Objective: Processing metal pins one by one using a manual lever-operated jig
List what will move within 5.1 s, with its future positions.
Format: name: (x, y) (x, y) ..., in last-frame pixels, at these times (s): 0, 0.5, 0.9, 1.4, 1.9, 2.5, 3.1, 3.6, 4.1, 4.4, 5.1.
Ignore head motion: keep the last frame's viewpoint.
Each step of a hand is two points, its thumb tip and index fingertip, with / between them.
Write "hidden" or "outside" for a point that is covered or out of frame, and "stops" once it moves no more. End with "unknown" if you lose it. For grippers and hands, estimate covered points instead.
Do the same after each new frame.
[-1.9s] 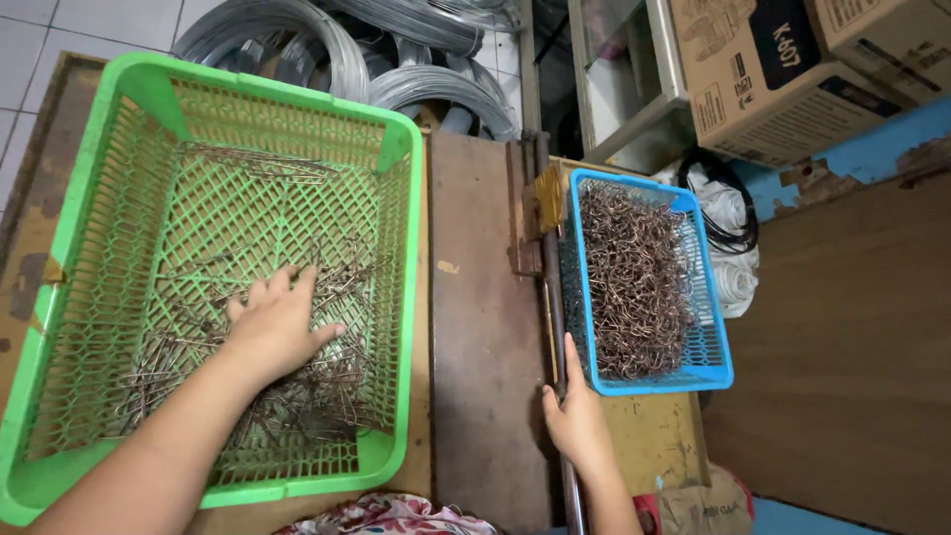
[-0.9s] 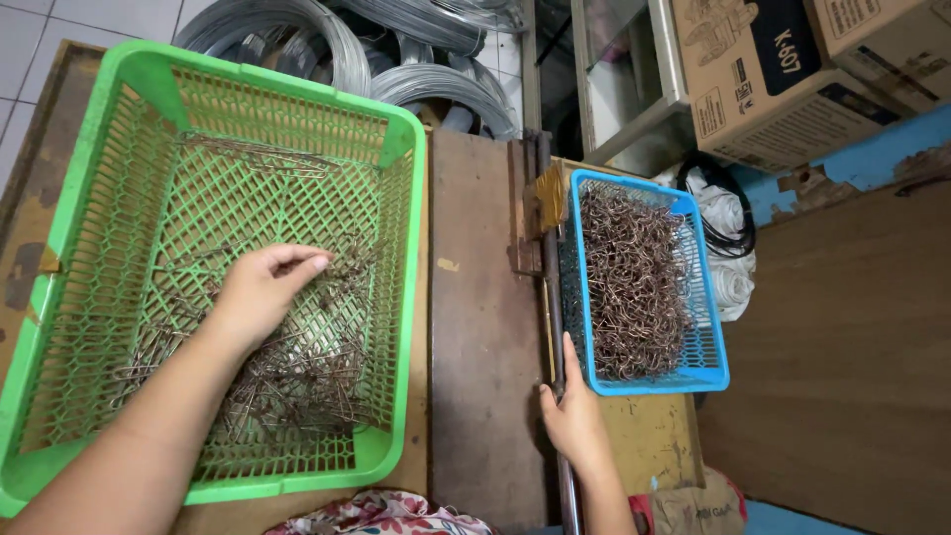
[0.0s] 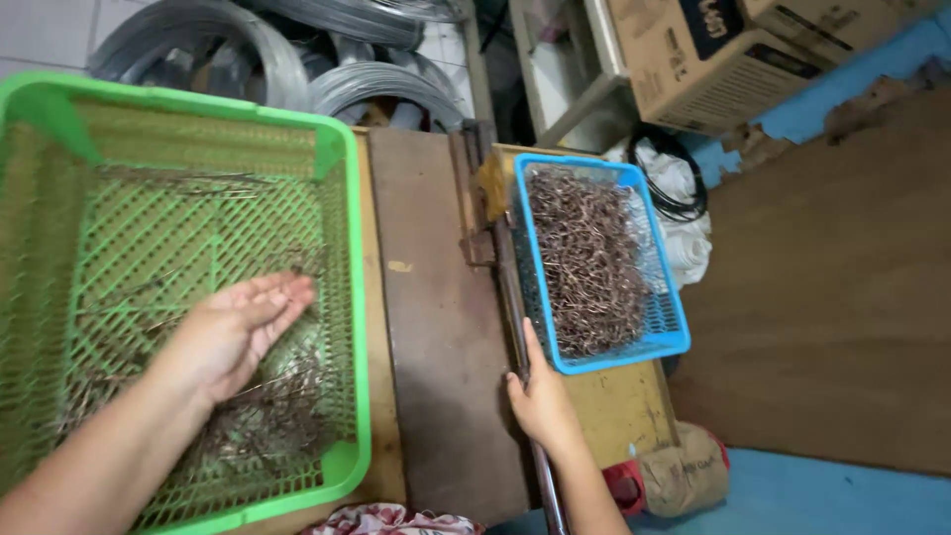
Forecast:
long metal jig lever: (520, 339) (519, 330) (519, 324) (539, 320) (539, 317) (532, 320) (527, 320) (527, 322) (521, 326) (524, 326) (516, 325)
U-shaped copper-colored pin: (297, 281) (459, 224) (458, 213) (458, 215) (472, 218) (485, 218) (487, 216) (498, 216) (498, 216) (498, 216) hidden
left hand: (281, 299)/(296, 276) (430, 236)/(440, 229) (426, 221)/(436, 218) (428, 222)/(435, 217) (455, 222)/(462, 217) (463, 222)/(470, 217) (463, 221)/(470, 216) (467, 220)/(473, 185) (608, 354)/(612, 312) (608, 352)/(610, 309) (597, 353)/(604, 313)
right hand: (511, 377)/(529, 318) (512, 377)/(529, 322) (515, 376)/(528, 319) (535, 380)/(544, 316) (538, 377)/(547, 315) (529, 379)/(539, 318) (525, 377)/(537, 317) (526, 378)/(538, 318) (504, 371)/(521, 376) (511, 367)/(527, 380) (495, 367)/(513, 372)

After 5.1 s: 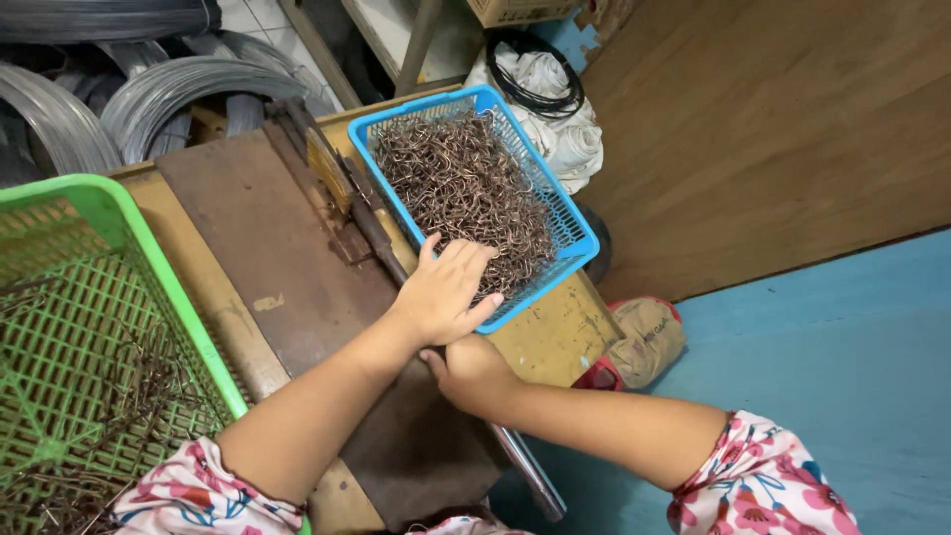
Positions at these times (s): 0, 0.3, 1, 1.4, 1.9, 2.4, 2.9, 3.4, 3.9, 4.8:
long metal jig lever: (416, 303) (413, 300) (410, 298) (410, 300) (413, 302) (411, 301) (428, 288) (412, 306) stops
U-shaped copper-colored pin: hidden hidden hidden hidden hidden hidden (346, 238) (369, 262) (369, 264) hidden
left hand: (500, 301)/(495, 255) (499, 299)/(495, 254) (496, 304)/(494, 256) (496, 305)/(490, 257) (330, 252)/(287, 227) (314, 213)/(310, 212) (321, 241)/(317, 239) (347, 291)/(348, 287) (360, 295)/(354, 281) (331, 291)/(284, 227)
right hand: (414, 351)/(437, 346) (412, 352)/(434, 342) (418, 350)/(427, 339) (412, 346)/(426, 340) (426, 356)/(421, 297) (428, 361)/(415, 297) (448, 353)/(429, 274) (433, 363)/(419, 302) stops

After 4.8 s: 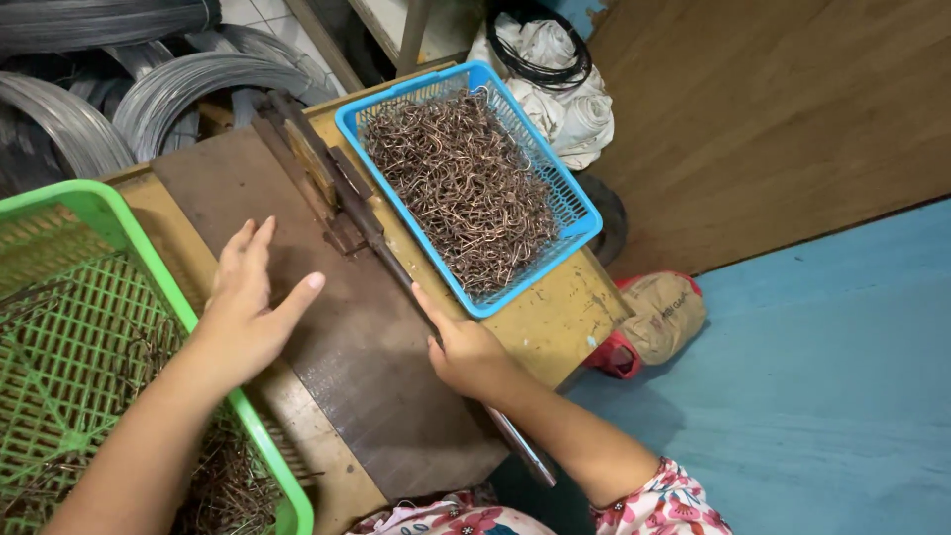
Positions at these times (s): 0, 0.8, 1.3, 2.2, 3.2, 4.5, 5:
U-shaped copper-colored pin: hidden hidden hidden hidden (127, 361) (146, 358) (205, 330)
left hand: (318, 281)/(271, 220) (207, 413)/(107, 379) (236, 435)/(164, 392) (197, 396)/(184, 389) (104, 366)/(122, 354) (149, 374)/(133, 345) (204, 368)/(199, 345)
right hand: (431, 342)/(413, 288) (429, 338)/(420, 274) (433, 327)/(422, 265) (424, 333)/(418, 270) (427, 329)/(422, 273) stops

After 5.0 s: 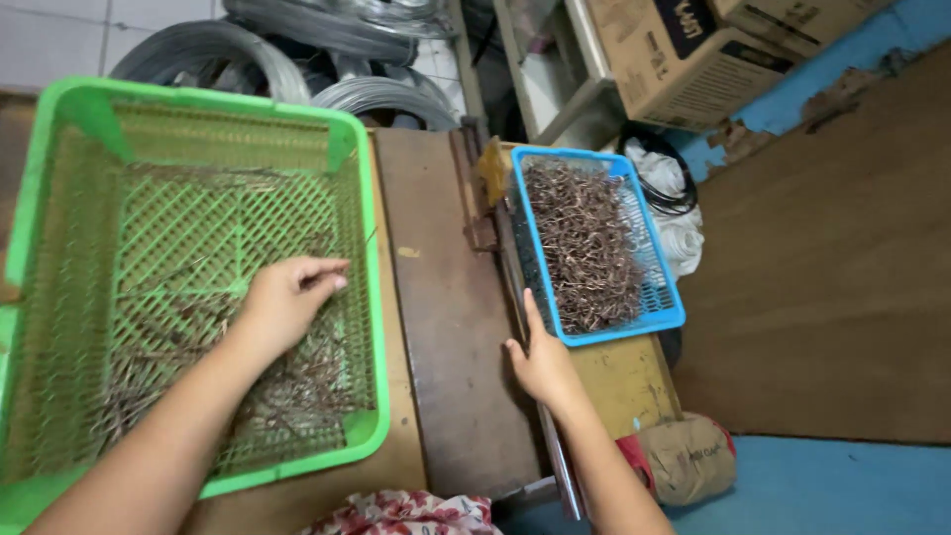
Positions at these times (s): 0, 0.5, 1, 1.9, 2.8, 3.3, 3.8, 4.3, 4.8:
long metal jig lever: (522, 305) (532, 299) (536, 288) (534, 286) (522, 291) (525, 292) (519, 294) stops
U-shaped copper-colored pin: (352, 257) (434, 212) (452, 207) (471, 206) (481, 206) (485, 203) stops
left hand: (343, 282)/(348, 264) (417, 219)/(423, 214) (428, 212)/(434, 209) (455, 208)/(464, 201) (463, 209)/(472, 202) (476, 205)/(491, 178) (592, 304)/(590, 266) (583, 305)/(582, 269) (579, 306)/(583, 272)
right hand: (510, 346)/(528, 292) (531, 349)/(537, 288) (539, 341)/(541, 284) (534, 340)/(538, 281) (523, 341)/(528, 288) (522, 338)/(536, 287) (507, 341)/(529, 341) stops

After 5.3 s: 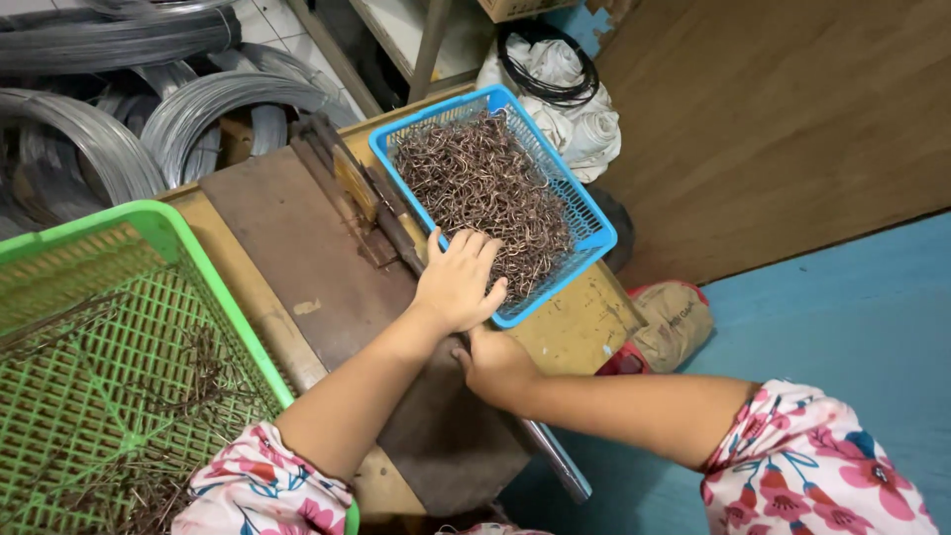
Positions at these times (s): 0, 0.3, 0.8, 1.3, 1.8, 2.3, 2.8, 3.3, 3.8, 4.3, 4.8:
long metal jig lever: (438, 302) (437, 299) (436, 296) (441, 297) (441, 299) (442, 300) (443, 302) (440, 303) (443, 301) (451, 286) (451, 298)
U-shaped copper-colored pin: hidden hidden hidden hidden hidden hidden hidden hidden hidden (365, 230) (388, 260)
left hand: (505, 285)/(500, 244) (504, 286)/(501, 241) (506, 289)/(502, 243) (506, 289)/(502, 241) (499, 280)/(497, 231) (342, 223)/(324, 206) (345, 227)/(341, 224) (348, 226)/(343, 221) (347, 229)/(341, 226) (348, 237)/(346, 233) (372, 274)/(376, 271)
right hand: (454, 350)/(473, 336) (449, 347)/(471, 342) (450, 347)/(467, 339) (455, 345)/(469, 336) (458, 349)/(470, 316) (458, 354)/(448, 299) (458, 357)/(447, 299) (461, 358)/(446, 300) (468, 361)/(450, 297) (484, 348)/(457, 284) (477, 356)/(458, 292)

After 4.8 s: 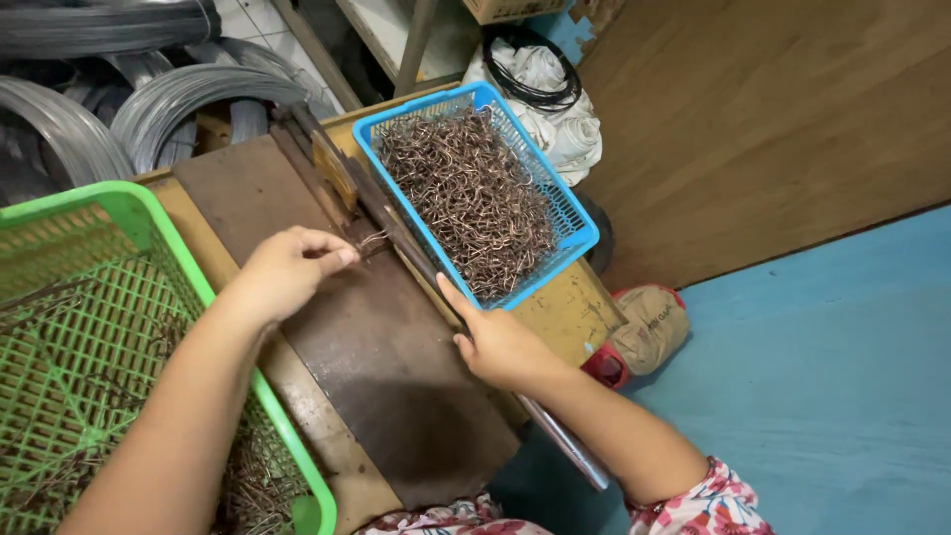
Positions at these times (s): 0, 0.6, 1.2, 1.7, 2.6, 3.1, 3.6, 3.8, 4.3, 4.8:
left hand: (352, 259)/(357, 257) (383, 273)/(374, 254) (393, 275)/(402, 245) (393, 322)/(338, 226) (220, 419)/(118, 381) (246, 431)/(159, 390) (183, 442)/(194, 412) (191, 446)/(206, 427) (247, 440)/(204, 439) (193, 430)/(212, 434)
right hand: (458, 343)/(440, 279) (445, 344)/(429, 287) (447, 342)/(431, 289) (448, 344)/(432, 287) (440, 337)/(428, 275) (442, 330)/(431, 269) stops

